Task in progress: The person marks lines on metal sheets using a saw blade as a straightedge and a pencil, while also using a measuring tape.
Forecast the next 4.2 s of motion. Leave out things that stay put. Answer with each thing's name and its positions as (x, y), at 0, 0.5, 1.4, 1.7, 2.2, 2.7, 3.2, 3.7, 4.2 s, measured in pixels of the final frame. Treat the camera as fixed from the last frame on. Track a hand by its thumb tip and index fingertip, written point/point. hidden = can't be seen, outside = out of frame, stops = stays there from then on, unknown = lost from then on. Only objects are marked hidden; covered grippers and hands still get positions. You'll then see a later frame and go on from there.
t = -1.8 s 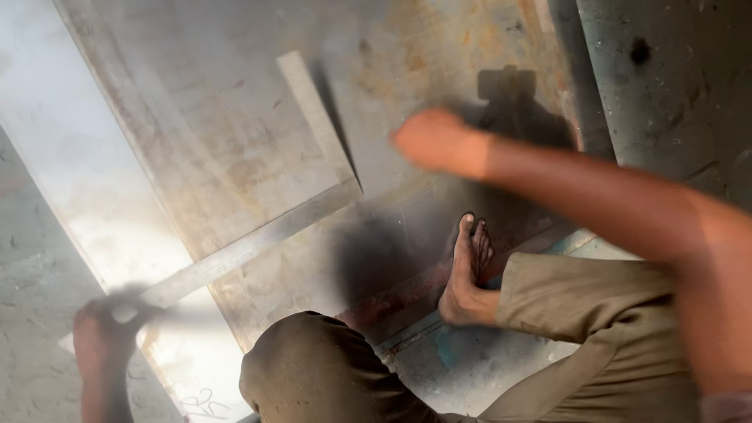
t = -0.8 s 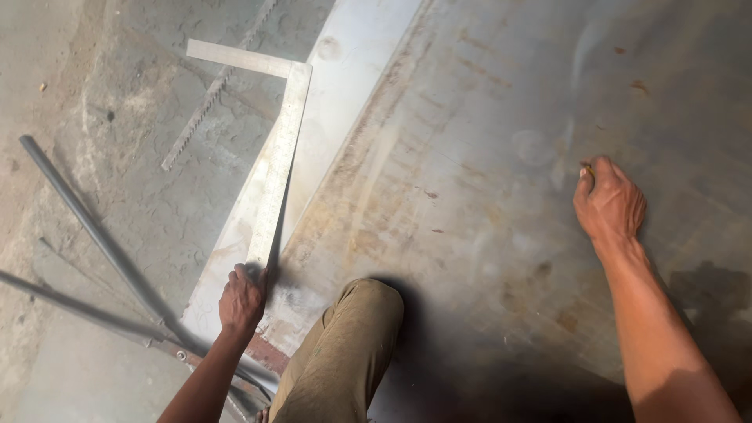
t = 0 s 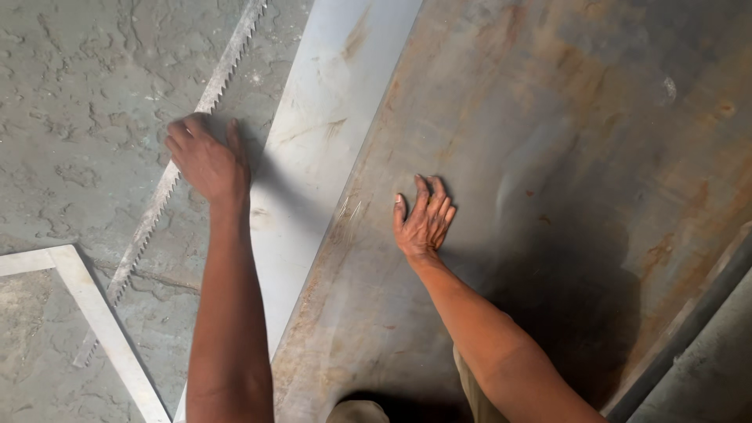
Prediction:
long saw blade with pale green patch: (215, 88) (241, 68) outside outside outside outside outside outside outside
left hand: (237, 127)/(206, 120) (230, 112)/(195, 113) (430, 61)/(415, 105) (423, 114)/(406, 140) (452, 46)/(430, 104) outside/(420, 52) outside/(421, 45) (403, 40)/(404, 85) outside
right hand: (402, 199)/(422, 178) (482, 47)/(501, 15) outside outside outside outside outside outside outside

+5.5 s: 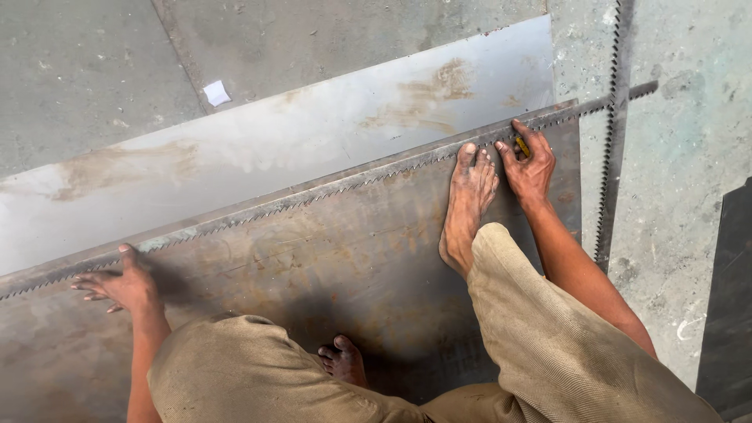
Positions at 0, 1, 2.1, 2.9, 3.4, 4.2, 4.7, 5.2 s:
long saw blade with pale green patch: (294, 201) (318, 200) (280, 208) (275, 201) (222, 180) stops
long dark saw blade: (613, 147) (665, 170) (579, 120) (579, 120) hidden hidden hidden hidden
short yellow pencil: (522, 145) hidden (513, 150) (514, 146) (316, 207) outside outside hidden
right hand: (498, 143)/(514, 120) (660, 152)/(683, 164) (495, 143)/(508, 127) (497, 140)/(510, 124) unknown

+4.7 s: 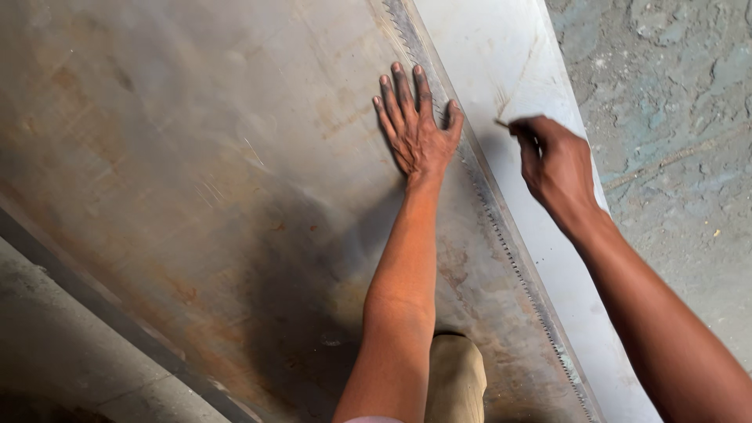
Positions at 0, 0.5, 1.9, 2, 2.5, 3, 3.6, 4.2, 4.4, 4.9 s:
short yellow pencil: (503, 123) hidden hidden hidden hidden hidden hidden (539, 283) (542, 288) hidden
left hand: (450, 103)/(416, 66) (450, 105)/(415, 68) (445, 105)/(416, 69) (445, 105)/(417, 69) (443, 104)/(414, 67) (446, 105)/(418, 69) (436, 104)/(405, 83) (537, 306)/(525, 285) (539, 305)/(525, 284) (518, 277)/(515, 264)
right hand: (523, 136)/(516, 126) outside outside/(426, 4) (419, 10)/(428, 10) (500, 159)/(490, 136) (444, 61)/(443, 47) (588, 332)/(583, 309) (549, 289)/(545, 279) (549, 296)/(543, 285) outside

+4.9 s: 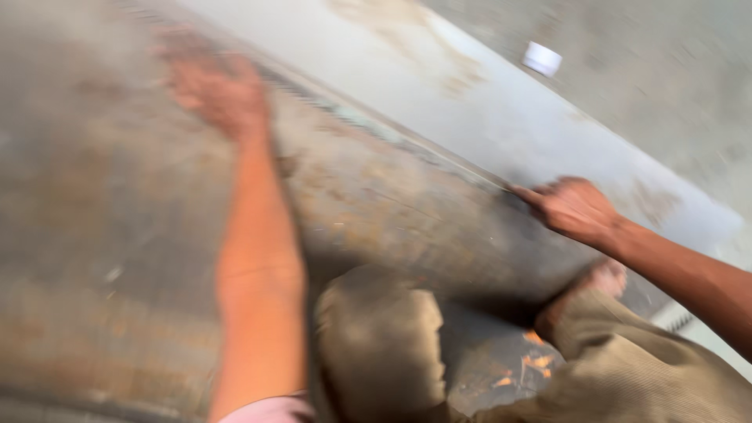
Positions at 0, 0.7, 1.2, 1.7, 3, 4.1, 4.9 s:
long saw blade with pale green patch: (341, 112) (341, 112) (341, 112) (341, 112) (341, 112) (370, 159) (370, 154)
left hand: (227, 56)/(174, 29) (326, 119)/(252, 70) (344, 122)/(267, 75) (296, 119)/(239, 96) (293, 108)/(258, 106) (310, 124)/(250, 111) (328, 125)/(246, 105)
right hand: (534, 201)/(509, 180) (596, 216)/(559, 199) (386, 119)/(380, 121) (707, 298)/(697, 291) (713, 300)/(699, 291) (640, 284)/(659, 281) (641, 283)/(658, 283)

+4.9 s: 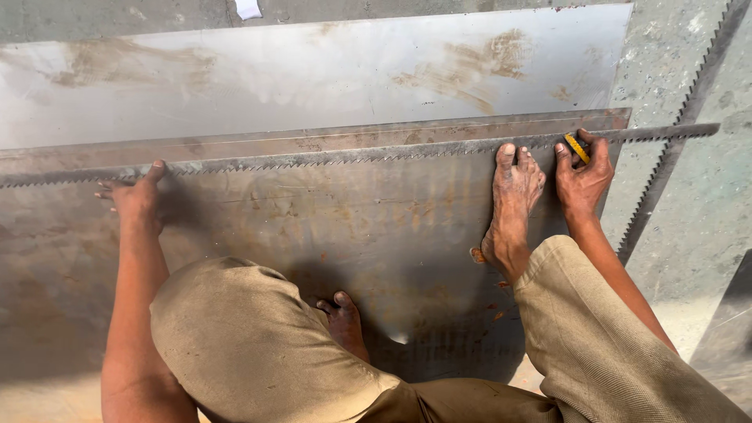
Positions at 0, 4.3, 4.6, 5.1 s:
long saw blade with pale green patch: (305, 160) outside stops
right hand: (559, 146)/(579, 135) (131, 157)/(102, 149) (109, 161)/(86, 158) (366, 142)/(338, 143)

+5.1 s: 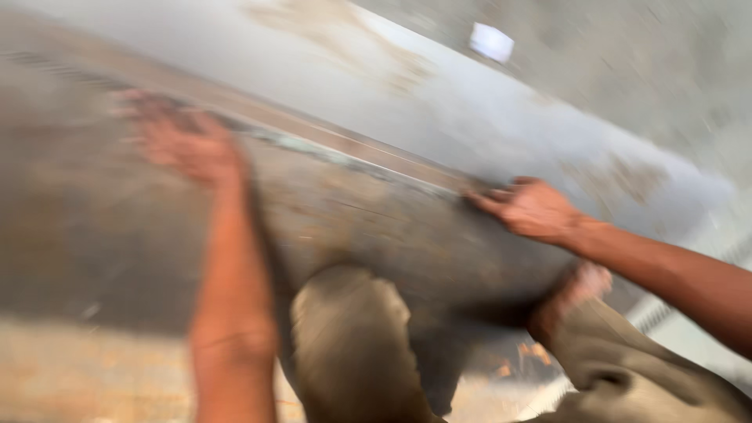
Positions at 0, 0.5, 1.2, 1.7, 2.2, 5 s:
long saw blade with pale green patch: (300, 146) (300, 146) (469, 200) (351, 282) (355, 260) (400, 164)
short yellow pencil: hidden hidden (640, 254) (552, 326) (548, 302) (612, 242)
left hand: (180, 104)/(129, 91) (262, 146)/(208, 113) (343, 175)/(288, 127) (342, 271)/(290, 253) (305, 243)/(249, 226) (304, 107)/(237, 130)
right hand: (502, 199)/(466, 184) (676, 261)/(648, 241) (645, 261)/(653, 252) (566, 318)/(572, 310) (557, 299)/(559, 294) (606, 242)/(627, 235)

